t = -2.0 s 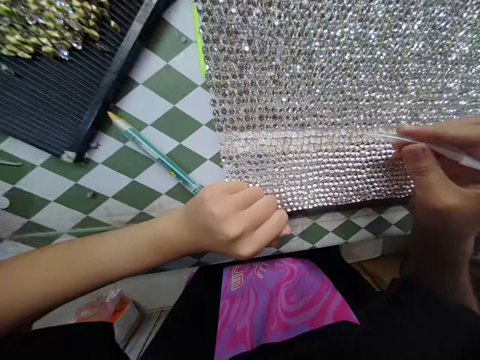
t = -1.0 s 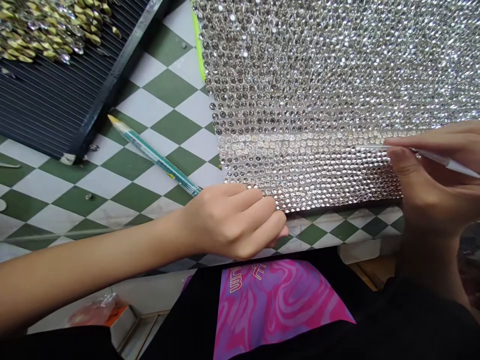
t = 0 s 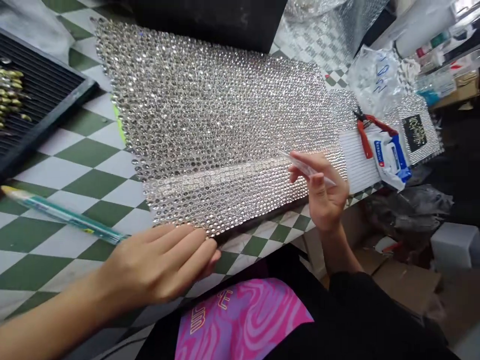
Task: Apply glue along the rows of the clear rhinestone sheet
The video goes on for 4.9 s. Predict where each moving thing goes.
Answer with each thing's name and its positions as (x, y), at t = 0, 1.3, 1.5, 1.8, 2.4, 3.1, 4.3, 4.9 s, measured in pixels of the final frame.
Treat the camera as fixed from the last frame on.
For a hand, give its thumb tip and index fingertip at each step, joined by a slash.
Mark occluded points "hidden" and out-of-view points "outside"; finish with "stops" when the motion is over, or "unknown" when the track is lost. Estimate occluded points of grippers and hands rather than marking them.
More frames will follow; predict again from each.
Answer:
small clear plastic glue cone: (307, 169) (305, 189) (310, 192) (308, 200) (283, 188) (294, 190) (285, 165) (285, 166)
right hand: (313, 174)/(295, 156) (305, 210)/(300, 182) (311, 218)/(307, 195) (312, 243)/(314, 196) (282, 212)/(286, 200) (291, 210)/(312, 179) (283, 169)/(276, 161) (283, 172)/(277, 167)

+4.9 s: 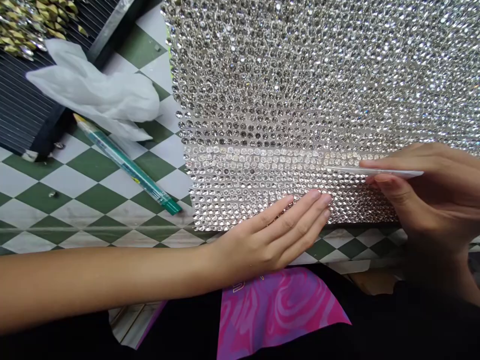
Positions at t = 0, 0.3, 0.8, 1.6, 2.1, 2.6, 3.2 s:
small clear plastic glue cone: (377, 172) (390, 172) (387, 173) (397, 171) (407, 171) (413, 173) (421, 173)
right hand: (365, 177)/(364, 170) (374, 173)/(374, 167) (376, 174)/(376, 170) (386, 172)/(385, 170) (396, 174)/(396, 166) (400, 174)/(406, 164) (408, 173)/(410, 166)

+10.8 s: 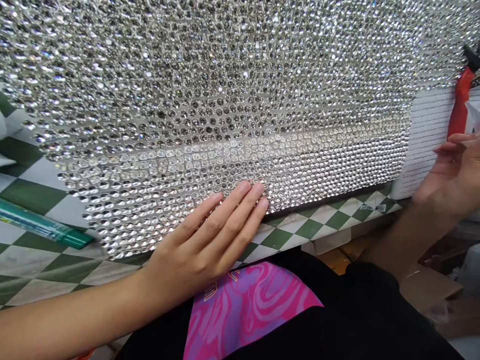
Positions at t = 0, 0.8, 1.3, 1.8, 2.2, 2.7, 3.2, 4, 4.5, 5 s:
small clear plastic glue cone: (474, 118) (443, 143) (433, 144) (432, 145) (433, 145) (471, 141) (367, 197) (136, 323) (122, 290) (87, 298)
left hand: (245, 236)/(265, 206) (246, 233)/(267, 204) (245, 233)/(266, 204) (245, 234)/(265, 205) (246, 233)/(265, 205) (246, 239)/(265, 207) (157, 268)/(177, 249) (161, 337)/(164, 299) (113, 344)/(88, 322) outside/(78, 339)
right hand: outside (430, 136)/(439, 136) (423, 142)/(429, 136) (423, 143)/(427, 139) (425, 142)/(431, 140) (462, 161)/outside unknown

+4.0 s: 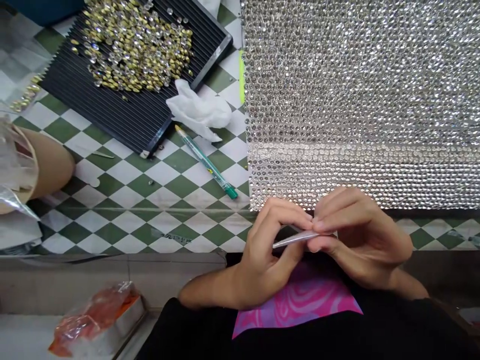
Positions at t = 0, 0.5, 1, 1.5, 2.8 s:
small clear plastic glue cone: (302, 237) (296, 215) (294, 209) (296, 168) (279, 169)
left hand: (319, 250)/(315, 230) (292, 244)/(288, 223) (293, 245)/(291, 228) (212, 216)/(220, 196) (192, 198)/(175, 177)
right hand: (307, 237)/(314, 230) (307, 249)/(291, 245) unknown

